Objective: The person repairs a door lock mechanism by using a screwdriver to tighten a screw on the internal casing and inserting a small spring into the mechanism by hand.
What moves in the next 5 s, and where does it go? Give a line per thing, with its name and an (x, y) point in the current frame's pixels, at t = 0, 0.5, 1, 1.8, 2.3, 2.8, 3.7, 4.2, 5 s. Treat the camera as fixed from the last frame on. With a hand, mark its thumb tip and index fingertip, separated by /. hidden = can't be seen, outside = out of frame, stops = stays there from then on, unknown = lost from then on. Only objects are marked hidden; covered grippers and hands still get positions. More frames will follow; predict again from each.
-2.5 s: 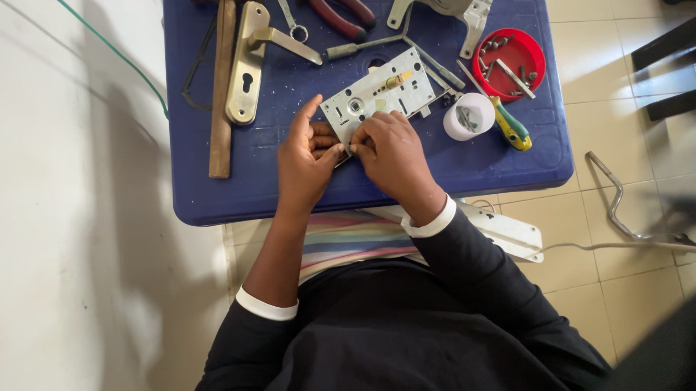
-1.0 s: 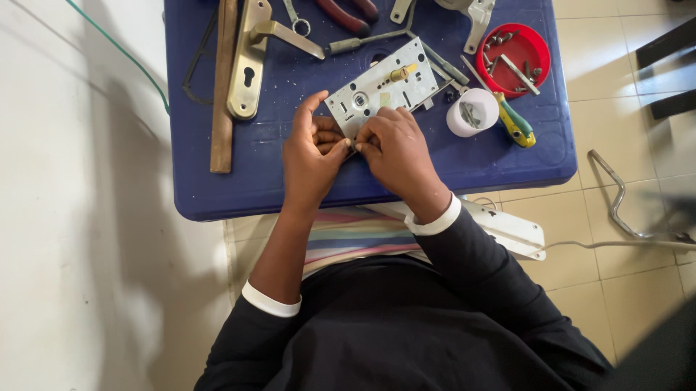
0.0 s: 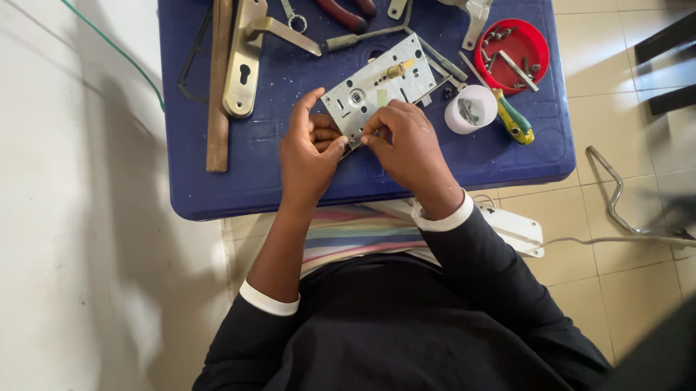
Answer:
right hand: (364, 141)/(369, 133) (356, 148)/(356, 139) (365, 143)/(370, 135) (358, 147)/(362, 140) (354, 142)/(359, 133) stops

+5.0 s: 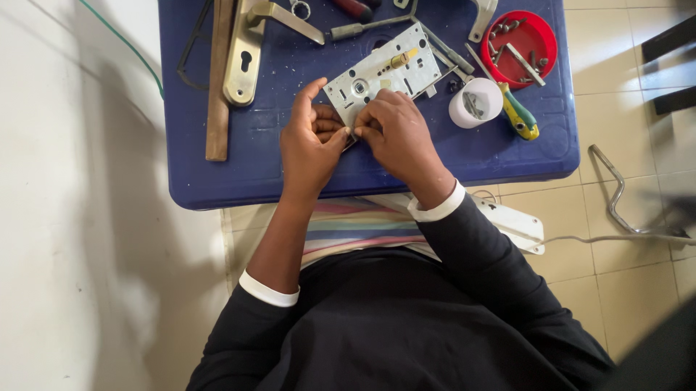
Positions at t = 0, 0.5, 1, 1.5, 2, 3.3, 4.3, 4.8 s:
green and yellow screwdriver: (511, 101) (511, 101) (521, 95) (525, 93) (447, 138) (423, 149) (416, 146) (424, 156)
right hand: (358, 132)/(362, 125) (359, 134)/(363, 126) (505, 100)/(525, 87) (519, 112)/(539, 85) (458, 155)/(475, 129) (429, 155)/(440, 136) (415, 160)/(427, 121) (444, 176)/(438, 143)

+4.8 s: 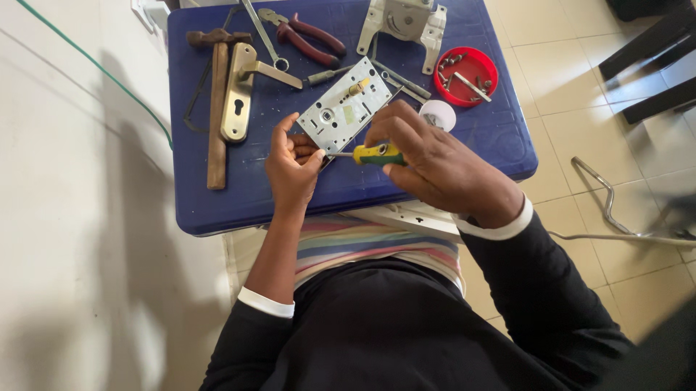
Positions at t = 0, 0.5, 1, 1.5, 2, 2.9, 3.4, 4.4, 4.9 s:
right hand: (391, 172)/(379, 146) (395, 167)/(377, 137) (383, 153)/(385, 132) (381, 181)/(366, 149) (375, 160)/(379, 140) (368, 164)/(375, 141) (385, 156)/(389, 121) (374, 173)/(370, 145) (375, 174)/(362, 147)

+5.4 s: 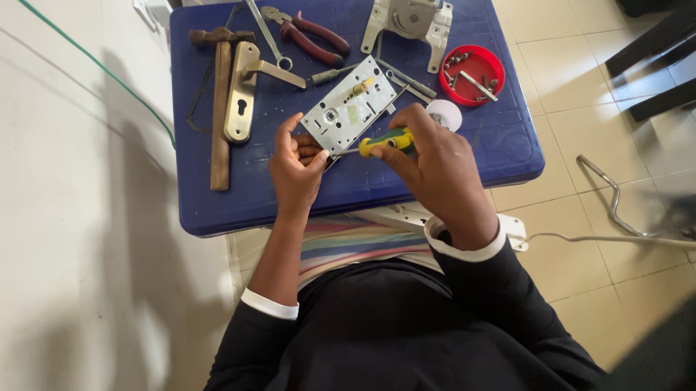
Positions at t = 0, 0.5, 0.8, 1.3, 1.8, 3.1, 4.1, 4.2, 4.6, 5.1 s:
right hand: (380, 152)/(399, 126) (377, 157)/(392, 124) (382, 156)/(392, 128) (372, 157)/(383, 132) (381, 153)/(396, 111) (377, 162)/(390, 134) (373, 162)/(389, 139) (374, 159)/(391, 139) (379, 150)/(394, 136) (381, 150)/(395, 133)

